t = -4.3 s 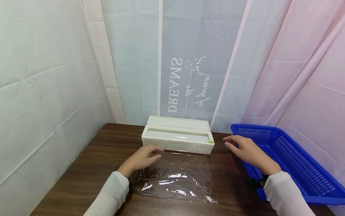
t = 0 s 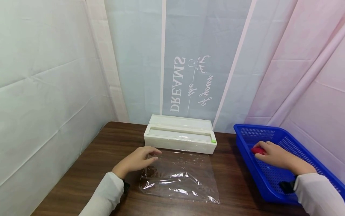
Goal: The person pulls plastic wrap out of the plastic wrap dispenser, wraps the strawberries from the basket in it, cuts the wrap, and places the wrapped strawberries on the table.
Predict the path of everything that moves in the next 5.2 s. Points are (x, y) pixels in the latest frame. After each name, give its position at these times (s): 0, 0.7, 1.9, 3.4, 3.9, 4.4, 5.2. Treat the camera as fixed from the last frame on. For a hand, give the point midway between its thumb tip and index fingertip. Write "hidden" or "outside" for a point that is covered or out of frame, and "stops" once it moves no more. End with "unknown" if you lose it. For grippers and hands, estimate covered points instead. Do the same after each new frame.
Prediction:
red strawberry: (260, 152) (241, 149) (207, 157) (183, 172) (180, 179) (180, 182) (180, 184)
left hand: (161, 157) (161, 157) (167, 158) (179, 174) (175, 183) (174, 186) (172, 184)
right hand: (259, 154) (239, 151) (207, 159) (185, 174) (182, 182) (182, 186) (186, 186)

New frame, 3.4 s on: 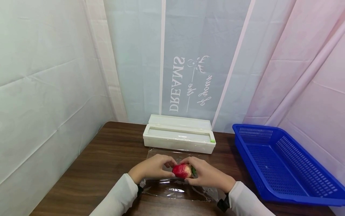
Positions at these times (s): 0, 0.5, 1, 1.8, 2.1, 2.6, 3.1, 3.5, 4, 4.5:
red strawberry: (183, 171) (180, 179) (179, 182) stops
left hand: (179, 173) (174, 182) (173, 186) (172, 183) (169, 181) (165, 183) (163, 192) (164, 196) stops
right hand: (185, 174) (182, 182) (181, 185) (185, 185) (190, 184) (197, 188) (202, 201) (201, 204) stops

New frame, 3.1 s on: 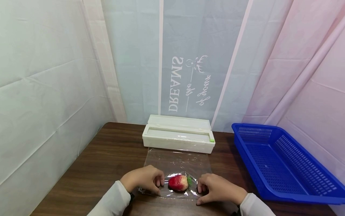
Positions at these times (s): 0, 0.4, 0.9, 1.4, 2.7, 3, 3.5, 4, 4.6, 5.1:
red strawberry: (179, 183) (179, 183) (179, 183) (179, 183) (179, 183) (180, 183) (179, 182) (179, 180) (178, 178) (178, 175)
clear plastic wrap sheet: (178, 173) (178, 174) (178, 173) (178, 173) (179, 171) (178, 170) (178, 168) (178, 167) stops
left hand: (163, 193) (164, 196) (162, 196) (163, 198) (171, 182) (171, 181) (170, 180) (170, 179) (166, 179) (170, 171)
right hand: (202, 201) (201, 204) (200, 203) (199, 204) (194, 186) (194, 183) (194, 180) (194, 179) (194, 178) (195, 174)

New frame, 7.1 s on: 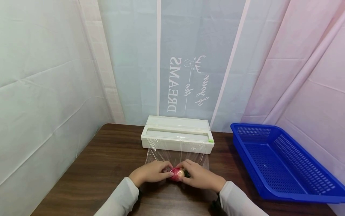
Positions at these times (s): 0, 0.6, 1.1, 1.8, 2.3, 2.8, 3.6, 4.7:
red strawberry: (178, 174) (177, 171) (177, 169) (178, 169) (178, 167) (178, 165) (178, 161) (178, 158)
clear plastic wrap sheet: (177, 163) (177, 162) (177, 161) (178, 161) (178, 160) (178, 158) stops
left hand: (176, 175) (173, 170) (172, 165) (179, 170) (179, 167) (179, 164) (177, 161) (177, 161)
right hand: (180, 176) (180, 169) (181, 168) (181, 168) (183, 164) (181, 169) (181, 164) (181, 159)

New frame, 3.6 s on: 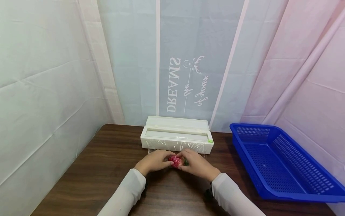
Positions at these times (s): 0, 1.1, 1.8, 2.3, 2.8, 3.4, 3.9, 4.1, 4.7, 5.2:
left hand: (177, 161) (176, 161) (176, 159) (176, 157) (161, 137) (146, 132) (147, 134) stops
right hand: (180, 164) (180, 159) (181, 157) (182, 157) (182, 157) (182, 154) (184, 154) (185, 154) (203, 141) (209, 142)

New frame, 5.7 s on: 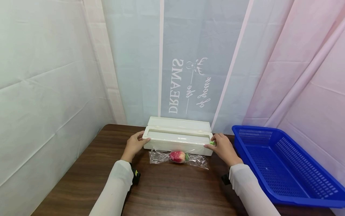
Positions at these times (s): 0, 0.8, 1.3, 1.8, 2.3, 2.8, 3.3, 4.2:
green slide cutter of the wrap dispenser: (212, 143) (211, 143) (210, 143) (207, 143) (204, 142) (202, 141) (199, 141) (198, 142)
right hand: (211, 145) (211, 146) (210, 147) (209, 146) (207, 146) (206, 146) (205, 145) (199, 143)

